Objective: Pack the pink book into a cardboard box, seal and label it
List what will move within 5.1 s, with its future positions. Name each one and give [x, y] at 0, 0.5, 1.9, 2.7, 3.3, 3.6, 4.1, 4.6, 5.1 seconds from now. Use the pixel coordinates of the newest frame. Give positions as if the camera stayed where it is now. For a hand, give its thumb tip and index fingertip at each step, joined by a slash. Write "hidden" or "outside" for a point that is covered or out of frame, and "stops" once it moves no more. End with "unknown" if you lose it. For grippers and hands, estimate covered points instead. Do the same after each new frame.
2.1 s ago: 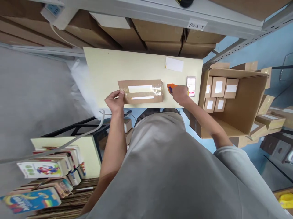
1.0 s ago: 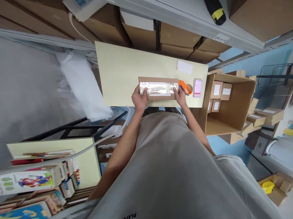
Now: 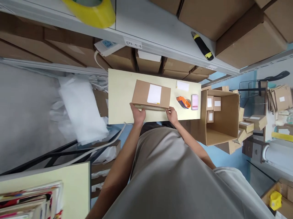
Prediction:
small cardboard box with white label: [152, 96] [155, 98] [155, 98] [155, 98] [155, 98] [155, 98] [155, 98] [153, 97] [164, 93]
orange tape dispenser: [184, 102] [184, 100] [180, 110] [180, 116] [182, 113] [181, 107] [178, 105] [177, 109] [175, 113]
right hand: [166, 109]/[165, 108] [182, 106]/[183, 102] [178, 117]/[177, 115] [182, 122]/[182, 120] [185, 118]/[186, 117] [182, 110]/[185, 110] [179, 108]/[180, 107] [177, 112]/[178, 113] [172, 119]/[173, 118]

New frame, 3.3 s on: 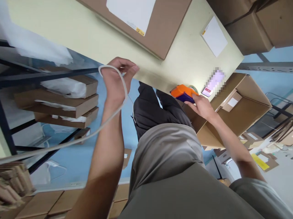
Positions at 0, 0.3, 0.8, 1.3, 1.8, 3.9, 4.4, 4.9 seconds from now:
small cardboard box with white label: [140, 18] [140, 18] [140, 18] [133, 1] outside [160, 12] [168, 17] [173, 20]
orange tape dispenser: [185, 94] [188, 82] [185, 75] [181, 82] [172, 86] [135, 63] [199, 84] [190, 68]
left hand: [145, 66]/[139, 69] [142, 59]/[137, 59] [138, 42]/[133, 43] [129, 37]/[119, 26] [157, 55]/[143, 25] [190, 43]/[176, 4] [192, 42]/[179, 27] [183, 57]/[181, 26]
right hand: [184, 103]/[187, 102] [187, 90]/[192, 91] [185, 83]/[186, 83] [178, 87]/[179, 89] [164, 93]/[167, 92] [139, 80]/[131, 87] [192, 88]/[193, 84] [187, 74]/[184, 66]

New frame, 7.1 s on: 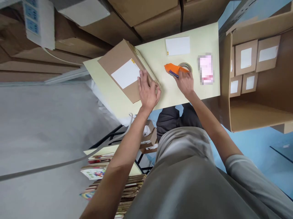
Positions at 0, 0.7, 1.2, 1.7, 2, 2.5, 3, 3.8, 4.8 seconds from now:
small cardboard box with white label: [128, 71] [130, 74] [131, 76] [131, 74] [131, 74] [131, 74] [132, 75] [136, 84] [150, 97]
left hand: [164, 87]/[159, 84] [161, 100]/[155, 84] [159, 99]/[152, 85] [158, 98]/[152, 85] [157, 99]/[151, 85] [156, 97]/[149, 83] [157, 96]/[150, 84] [138, 48]/[131, 48] [127, 104]/[139, 97]
right hand: [174, 73]/[177, 70] [159, 85]/[155, 79] [159, 85]/[157, 86] [164, 89]/[163, 90] [167, 90]/[165, 92] [153, 83]/[150, 81] [159, 89]/[149, 86] [163, 91]/[156, 92] [162, 92]/[164, 90]

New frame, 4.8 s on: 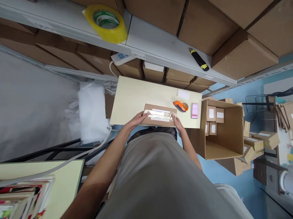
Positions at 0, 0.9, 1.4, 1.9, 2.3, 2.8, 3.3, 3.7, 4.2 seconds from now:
small cardboard box with white label: [160, 115] [157, 106] stops
orange tape dispenser: [181, 106] [181, 106] [181, 106] [180, 106] [183, 101] [167, 40] [166, 49] stops
left hand: [152, 112]/[152, 113] [145, 115]/[141, 103] [150, 109]/[147, 98] [168, 106]/[170, 100] [175, 106]/[176, 102] [172, 65]/[170, 61] [172, 92]/[171, 89] [176, 98]/[174, 95] [175, 97]/[175, 96]
right hand: [172, 113]/[170, 114] [165, 117]/[170, 108] [175, 113]/[179, 110] [179, 111]/[179, 108] [182, 106]/[182, 104] [171, 54]/[170, 46] [189, 75]/[186, 69] [187, 98]/[186, 98] [184, 97]/[184, 97]

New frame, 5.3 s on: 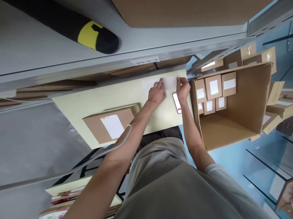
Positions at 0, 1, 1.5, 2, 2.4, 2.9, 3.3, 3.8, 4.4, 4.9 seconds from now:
white shipping label: [169, 83] [181, 90] [137, 132] [101, 157] [74, 155] [83, 161] [83, 158] [64, 186] [69, 178] [77, 181]
left hand: [162, 94]/[164, 80] [170, 95]/[167, 84] [108, 163]/[123, 148] [69, 198]/[85, 182] [56, 192]/[81, 164] [56, 199]/[89, 166] [54, 180]/[74, 164] [37, 209]/[74, 174] [70, 213]/[90, 184] [73, 211]/[88, 188]
right hand: [178, 75]/[176, 80] [188, 91]/[185, 91] [145, 147]/[148, 139] [96, 175]/[100, 164] [84, 181]/[84, 173] [84, 190]/[89, 157] [81, 214]/[80, 181] outside/[69, 198] outside/[77, 179] [81, 216]/[90, 173]

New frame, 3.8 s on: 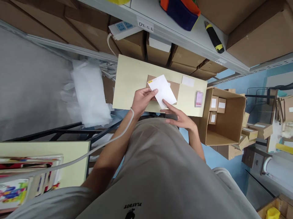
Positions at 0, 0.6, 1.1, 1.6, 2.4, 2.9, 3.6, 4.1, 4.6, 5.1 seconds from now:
white shipping label: [162, 92] [173, 87] [165, 95] [166, 97] [173, 94] [169, 97] [166, 100] [165, 100] [164, 100] [153, 101]
left hand: [161, 90]/[159, 92] [168, 103]/[164, 103] [170, 103]/[165, 103] [171, 105]/[168, 106] [118, 73]/[118, 81] [122, 61]/[123, 68] [161, 95]/[158, 98] [162, 96]/[158, 98] [162, 97]/[158, 98] [155, 97]/[153, 98]
right hand: [164, 122]/[160, 100] [170, 111]/[170, 91] [166, 111]/[164, 98] [167, 102]/[168, 105] [182, 98]/[182, 101] [177, 97]/[178, 100] [160, 111]/[160, 111] [170, 103]/[168, 105] [169, 101]/[169, 104] [157, 106]/[157, 109]

